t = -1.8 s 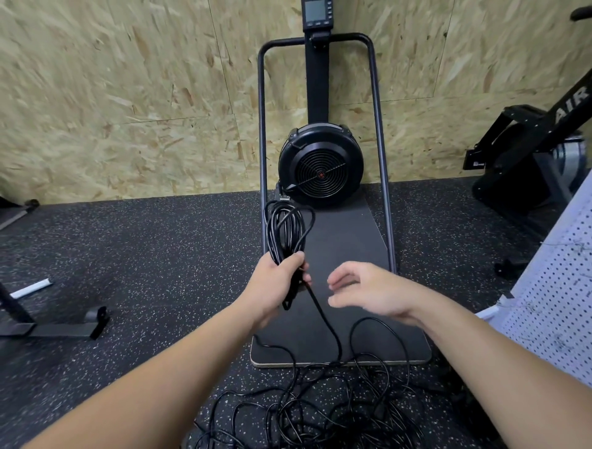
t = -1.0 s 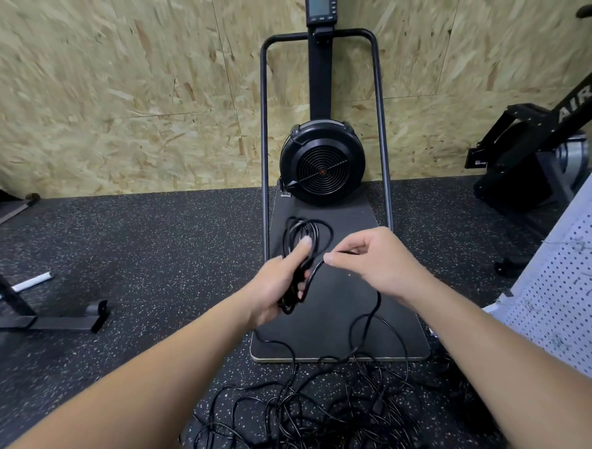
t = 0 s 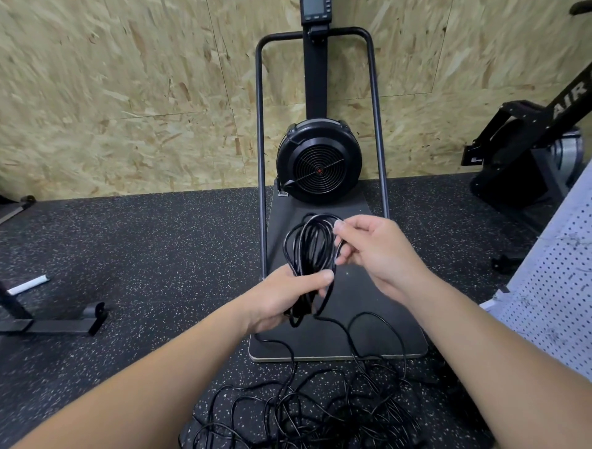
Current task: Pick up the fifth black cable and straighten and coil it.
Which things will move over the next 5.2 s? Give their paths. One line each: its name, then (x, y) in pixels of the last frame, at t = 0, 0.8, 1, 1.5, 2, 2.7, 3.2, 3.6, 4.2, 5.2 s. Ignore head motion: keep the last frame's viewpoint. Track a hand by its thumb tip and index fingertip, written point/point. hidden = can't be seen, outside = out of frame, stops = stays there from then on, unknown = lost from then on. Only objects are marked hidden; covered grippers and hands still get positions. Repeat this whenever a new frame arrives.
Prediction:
black power cable with plug: (310, 264) (291, 239) (280, 239) (257, 234) (310, 261) (300, 260) (318, 264) (291, 244) (256, 221) (304, 262)
left hand: (336, 278)/(329, 281) (311, 254)/(310, 264) (302, 255)/(302, 258) (278, 250)/(280, 249) (332, 268)/(319, 278) (323, 287)/(312, 279) (340, 283)/(339, 290) (315, 256)/(316, 260) (281, 228)/(282, 229) (328, 266)/(325, 278)
right hand: (337, 224)/(335, 237) (315, 303)/(322, 312) (311, 312)/(316, 324) (329, 309)/(338, 309) (344, 232)/(335, 222) (330, 235)/(328, 247) (345, 218)/(339, 222) (327, 312)/(317, 294) (320, 281)/(354, 282) (330, 242)/(336, 256)

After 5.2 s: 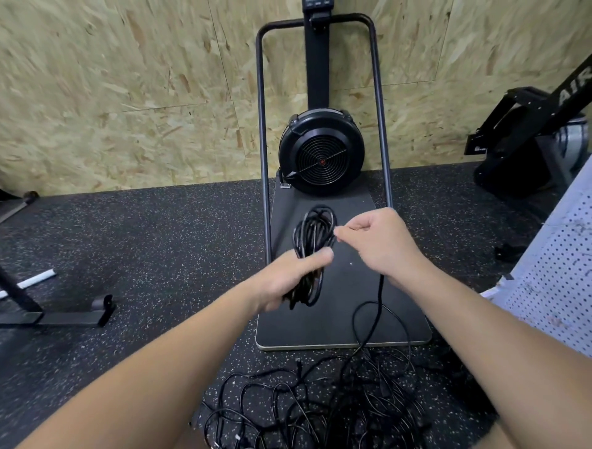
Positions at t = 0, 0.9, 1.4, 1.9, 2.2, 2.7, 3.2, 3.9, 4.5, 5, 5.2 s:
black power cable with plug: (312, 250) (324, 260) (328, 260) (328, 260) (344, 254) (337, 255) (335, 261) (353, 266) (347, 265) (350, 270) (350, 275)
left hand: (336, 253)/(333, 265) (332, 279)/(341, 279) (321, 281)/(339, 281) (317, 284)/(341, 272) (335, 291)/(350, 297) (319, 258)/(317, 264) (307, 267)/(302, 271) (348, 286)/(342, 292) (365, 292)/(362, 278) (358, 308)/(365, 299) (369, 315)/(371, 309)
right hand: (337, 229)/(344, 243) (350, 222)/(346, 233) (333, 250)/(332, 255) (338, 243)/(350, 248) (351, 226)/(349, 222) (350, 237)/(347, 241) (337, 251)/(351, 254) (361, 238)/(352, 221) (350, 246)/(330, 235) (353, 246)/(337, 237) (350, 249)/(335, 242)

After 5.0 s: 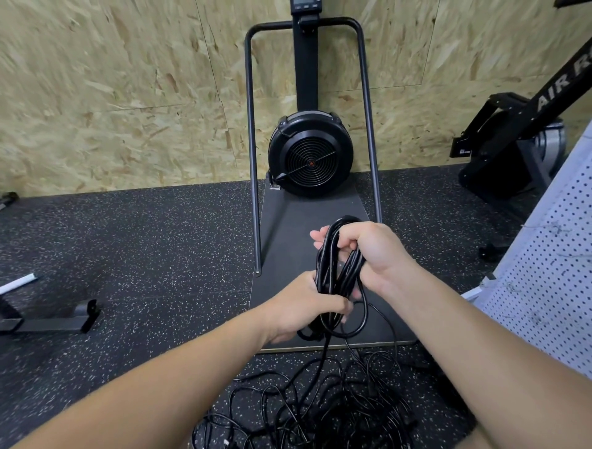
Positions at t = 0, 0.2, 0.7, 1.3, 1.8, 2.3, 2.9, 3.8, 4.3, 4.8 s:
black power cable with plug: (337, 273) (336, 278) (333, 271) (331, 269) (319, 267) (292, 240) (287, 248) (277, 244) (300, 278) (341, 307)
left hand: (345, 311)/(352, 301) (355, 318)/(357, 312) (349, 309)/(349, 300) (345, 297)/(337, 302) (338, 287)/(344, 272) (318, 256)/(322, 247) (309, 243)/(296, 262) (293, 260)/(300, 250) (298, 299)/(288, 305) (314, 322)/(307, 318)
right hand: (340, 250)/(323, 240) (336, 252)/(322, 245) (340, 247)/(331, 245) (334, 239)/(327, 245) (322, 229)/(325, 235) (320, 245)/(302, 285) (314, 250)/(321, 271) (328, 291)/(342, 309) (318, 245)/(317, 256) (338, 271)/(350, 275)

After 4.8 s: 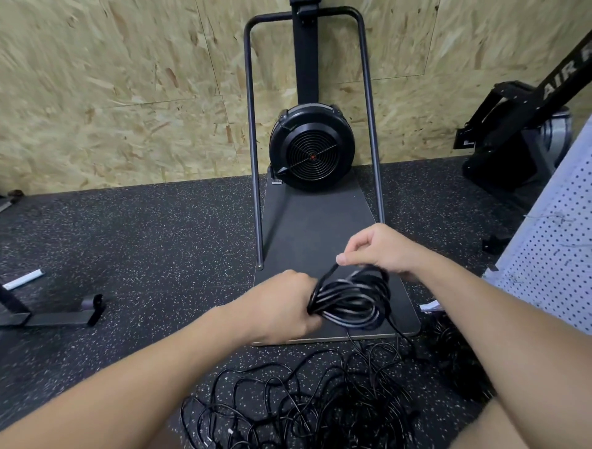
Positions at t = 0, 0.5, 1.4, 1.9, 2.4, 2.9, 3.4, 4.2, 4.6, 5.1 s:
black power cable with plug: (340, 298) (295, 261) (339, 296) (327, 267) (302, 262) (341, 312) (303, 258) (344, 307) (321, 275) (306, 284)
left hand: (314, 312)/(306, 308) (274, 280)/(274, 273) (322, 310)/(325, 274) (324, 290)/(298, 260) (274, 273)/(271, 253) (338, 327)/(316, 299) (305, 279)/(295, 262) (339, 326)/(318, 299) (317, 294)/(307, 269) (317, 300)/(287, 281)
right hand: (338, 263)/(350, 267) (306, 305)/(326, 320) (334, 263)/(345, 257) (346, 277)/(339, 285) (303, 299)/(332, 303) (340, 268)/(353, 266) (324, 297)/(337, 312) (339, 276)/(351, 274) (346, 285)/(355, 301) (321, 271)/(329, 285)

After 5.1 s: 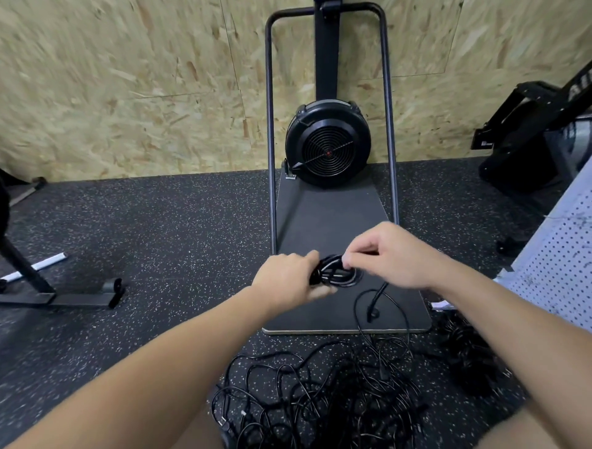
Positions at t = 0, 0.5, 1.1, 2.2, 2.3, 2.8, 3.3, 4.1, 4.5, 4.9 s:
black power cable with plug: (327, 272) (357, 280) (322, 273) (334, 239) (334, 248) (320, 256) (311, 262) (334, 271) (341, 272) (346, 284)
left hand: (336, 289)/(307, 270) (358, 296)/(354, 255) (330, 291)/(307, 270) (338, 271)/(323, 233) (345, 261)/(331, 247) (327, 232)/(314, 244) (332, 236)/(329, 239) (328, 239)/(341, 239) (331, 241)/(347, 231) (335, 255)/(330, 246)
right hand: (344, 259)/(351, 273) (366, 257)/(366, 257) (332, 279)/(351, 292) (344, 240)/(351, 260) (348, 241)/(358, 265) (337, 239)/(338, 251) (336, 228)/(334, 248) (349, 236)/(363, 258) (353, 231)/(359, 251) (350, 248)/(352, 260)

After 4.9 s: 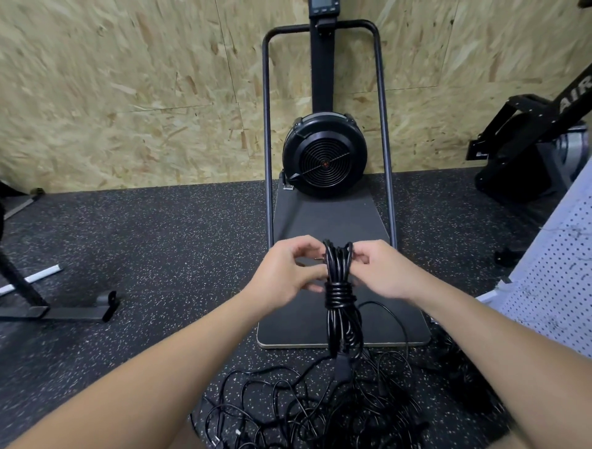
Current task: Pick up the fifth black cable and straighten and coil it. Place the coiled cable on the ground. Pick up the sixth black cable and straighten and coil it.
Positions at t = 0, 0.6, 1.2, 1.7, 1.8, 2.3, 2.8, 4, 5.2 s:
black power cable with plug: (340, 298) (351, 291) (343, 306) (333, 301) (339, 309) (375, 252) (395, 261) (399, 291) hidden
thin black cable: hidden hidden hidden hidden hidden hidden hidden (353, 318) (313, 301)
left hand: (329, 269)/(324, 260) (319, 240)/(313, 244) (297, 229)/(302, 251) (308, 227)/(294, 251) (313, 227)/(292, 252) (386, 259)/(378, 256) (402, 265)/(391, 273) (346, 324)/(348, 323) (297, 318)/(297, 322)
right hand: (344, 262)/(346, 273) (333, 245)/(329, 240) (329, 262)/(319, 272) (319, 256)/(311, 268) (313, 264)/(313, 273) (372, 202)/(370, 216) (394, 241)/(402, 244) (350, 323)/(348, 313) (325, 297)/(331, 301)

